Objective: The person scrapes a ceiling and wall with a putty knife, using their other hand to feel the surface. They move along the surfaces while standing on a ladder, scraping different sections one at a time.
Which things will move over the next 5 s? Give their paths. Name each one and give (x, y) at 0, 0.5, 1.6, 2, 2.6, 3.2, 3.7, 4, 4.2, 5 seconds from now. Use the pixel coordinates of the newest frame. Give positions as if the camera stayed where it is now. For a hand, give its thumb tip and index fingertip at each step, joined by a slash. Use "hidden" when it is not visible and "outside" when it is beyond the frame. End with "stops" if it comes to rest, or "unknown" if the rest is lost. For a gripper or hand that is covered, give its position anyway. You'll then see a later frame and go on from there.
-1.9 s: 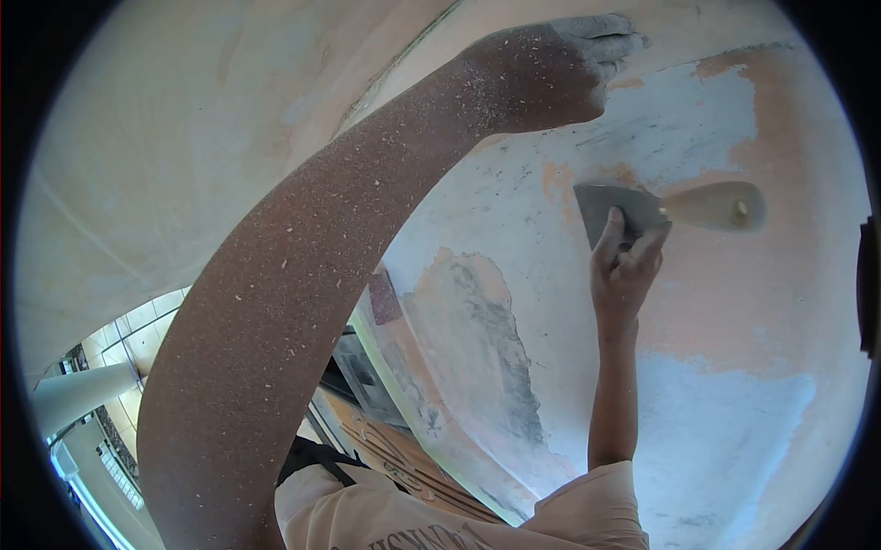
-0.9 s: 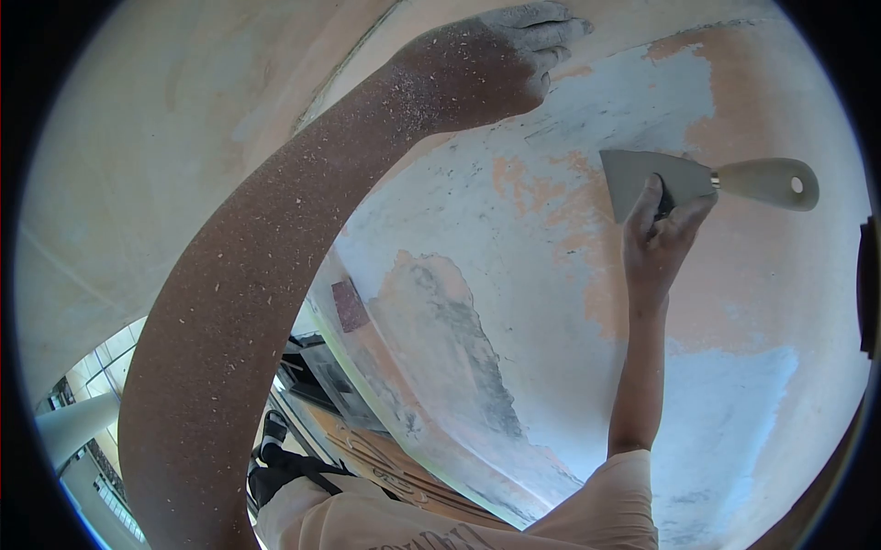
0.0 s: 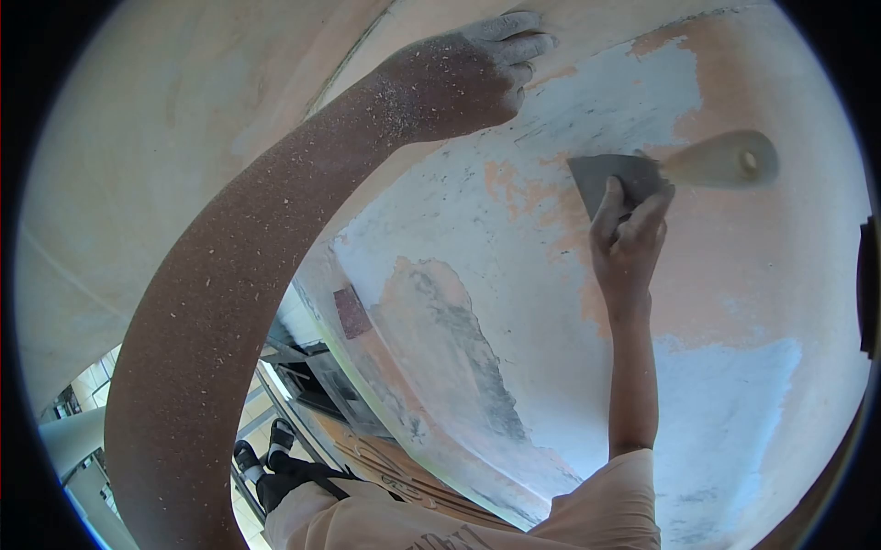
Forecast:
putty knife with beige handle: (654, 173) (661, 186) (664, 186) (689, 179) (678, 179) (665, 186) (665, 196) (696, 206) (666, 214) (719, 200)
left hand: (496, 91)/(502, 64) (496, 91)/(500, 65) (500, 93)/(502, 72) (500, 85)/(501, 74) (500, 84)/(503, 71) (497, 85)/(495, 77) (497, 82)/(493, 75) (493, 83)/(481, 83) stops
right hand: (610, 185)/(646, 173) (627, 184)/(651, 178) (644, 198)/(672, 184) (641, 190)/(673, 176) (634, 193)/(671, 181) (624, 198)/(657, 191) (631, 204)/(671, 193) (618, 206)/(659, 195) (616, 208)/(656, 200) (634, 195)/(678, 185)

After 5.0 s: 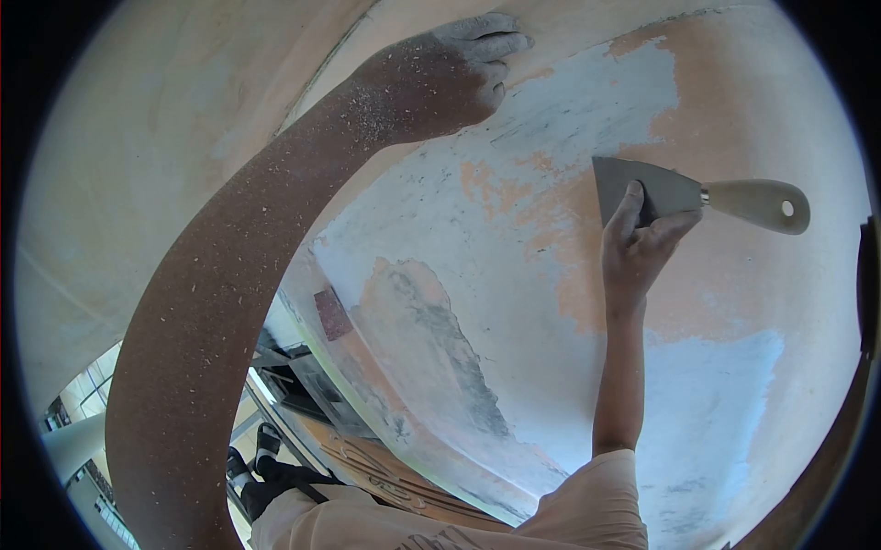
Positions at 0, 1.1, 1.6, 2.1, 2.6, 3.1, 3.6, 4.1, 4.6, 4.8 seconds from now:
putty knife with beige handle: (695, 197) (623, 187) (689, 189) (653, 173) (707, 170) (637, 154) (695, 183) (643, 183) (637, 201) (640, 199)
left hand: (468, 90)/(454, 90) (471, 84)/(455, 86) (472, 89)/(469, 80) (473, 88)/(472, 78) (476, 88)/(477, 77) (475, 88)/(471, 80) (471, 85)/(470, 76) (475, 89)/(474, 79) (480, 88)/(483, 79) (482, 89)/(484, 73)
right hand: (609, 193)/(653, 183) (582, 190)/(621, 185) (610, 188)/(651, 179) (619, 173)/(661, 164) (629, 162)/(665, 157) (592, 166)/(632, 154) (615, 183)/(657, 175) (607, 187)/(646, 183) (575, 195)/(633, 181) (580, 191)/(636, 181)

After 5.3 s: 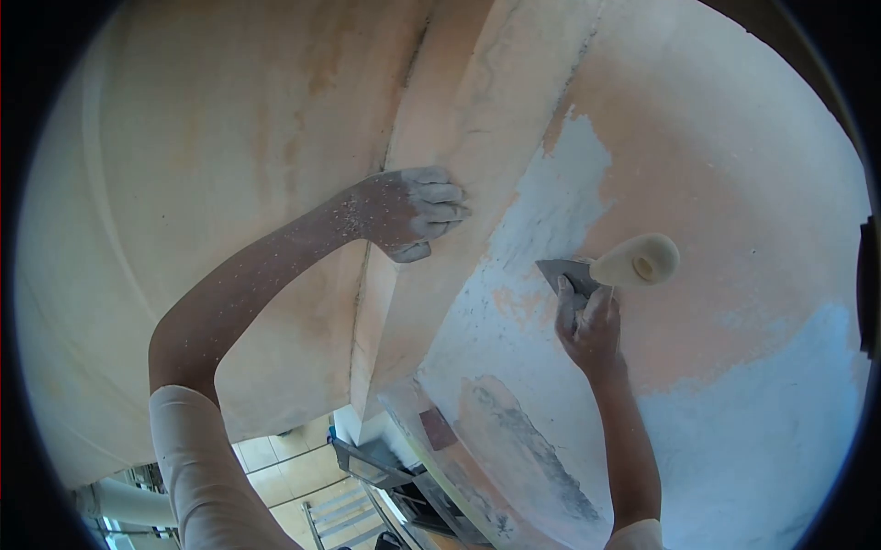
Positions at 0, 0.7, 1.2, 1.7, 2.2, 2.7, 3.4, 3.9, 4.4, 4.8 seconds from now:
putty knife with beige handle: (591, 271) (595, 280) (616, 262) (600, 268) (602, 264) (606, 137) (603, 132) (624, 125) (638, 195) (637, 211)
left hand: (416, 233)/(456, 220) (418, 238)/(447, 220) (431, 215)/(441, 200) (465, 188)/(474, 177) (457, 199)/(461, 183) (461, 201)/(455, 187) (459, 200)/(443, 193) (450, 204)/(436, 196) (441, 217)/(429, 203) (442, 222)/(428, 209)
right hand: (565, 284)/(600, 255) (566, 287)/(595, 258) (566, 281)/(593, 251) (560, 283)/(599, 249) (569, 280)/(610, 239) (583, 170)/(601, 143) (577, 168)/(593, 140) (590, 165)/(609, 140) (605, 225)/(625, 196) (613, 225)/(630, 208)

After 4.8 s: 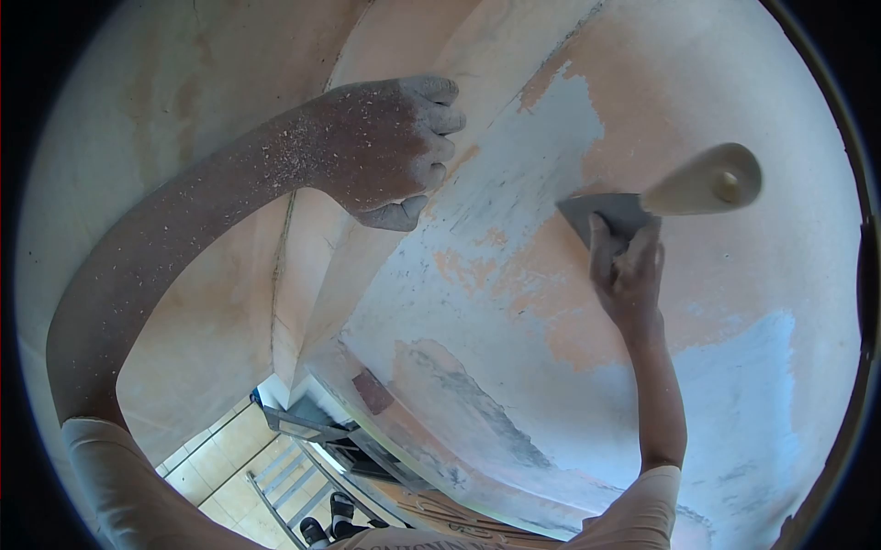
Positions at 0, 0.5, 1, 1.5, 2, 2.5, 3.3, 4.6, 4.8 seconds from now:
putty knife with beige handle: (640, 205) (686, 147) (698, 142) (684, 134) (725, 129) (690, 120) (713, 130) (674, 125) (676, 147)
left hand: (398, 188)/(383, 172) (433, 207)/(438, 185) (427, 204)/(419, 190) (425, 205)/(414, 193) stops
right hand: (609, 212)/(633, 200) (653, 162)/(683, 146) (640, 161)/(668, 145) (651, 156)/(681, 140) (657, 148)/(690, 124) (643, 149)/(675, 125) (657, 149)/(690, 136) (649, 154)/(679, 136) (645, 168)/(676, 151)

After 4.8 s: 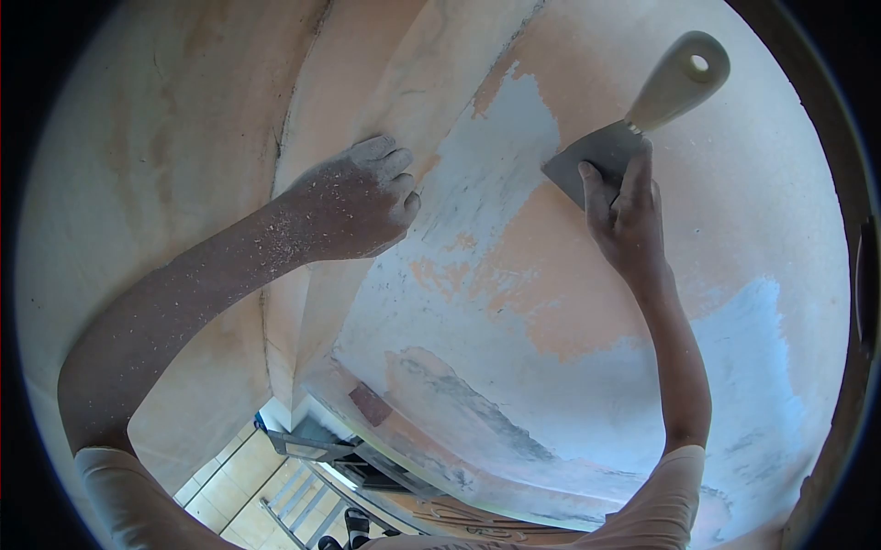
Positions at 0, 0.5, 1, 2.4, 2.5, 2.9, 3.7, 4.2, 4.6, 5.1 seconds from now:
putty knife with beige handle: (626, 131) (660, 131) (609, 140) (627, 149) (676, 140) (657, 135) (682, 129) (619, 139) (616, 132) (498, 126)
left hand: (388, 218)/(374, 211) (389, 218)/(374, 210) (390, 219)/(374, 210) (387, 218)/(373, 211) (388, 218)/(374, 211) (393, 219)/(405, 197) (420, 250)/(481, 210) (421, 285)/(476, 181) (425, 267)/(481, 177) (388, 192)/(461, 143)
right hand: (598, 156)/(627, 135) (590, 165)/(620, 139) (585, 165)/(613, 144) (601, 167)/(635, 146) (596, 170)/(630, 148) (600, 163)/(633, 141) (609, 157)/(642, 133) (600, 165)/(630, 143) (593, 160)/(623, 135) (481, 162)/(508, 127)

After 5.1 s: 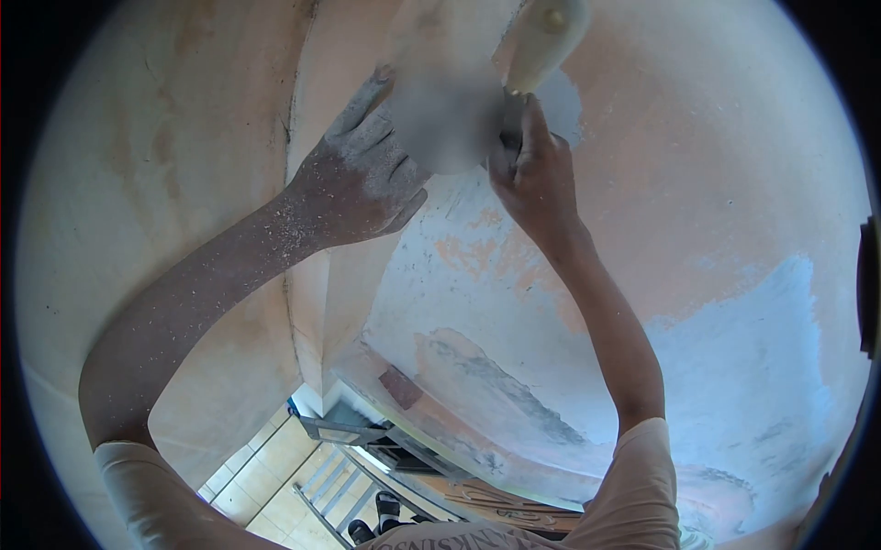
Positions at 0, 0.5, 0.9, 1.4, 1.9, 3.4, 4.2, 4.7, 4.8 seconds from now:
putty knife with beige handle: (513, 95) (506, 114) (530, 99) (515, 109) (540, 99) (410, 390) (405, 294) (397, 294) (396, 292)
left hand: (403, 169)/(473, 111) (392, 185)/(423, 156) (357, 192)/(373, 173) (364, 192)/(376, 172) (369, 192)/(379, 172) (383, 181)/(382, 174) (381, 193)/(388, 188) (386, 186)/(386, 187) (385, 186)/(385, 188)
right hand: (499, 132)/(524, 95) (488, 139)/(510, 113) (500, 126)/(527, 103) (487, 129)/(513, 101) (480, 139)/(502, 112) (415, 404)/(420, 353) (400, 289)/(396, 282) (393, 284)/(387, 284) (391, 286)/(385, 287)

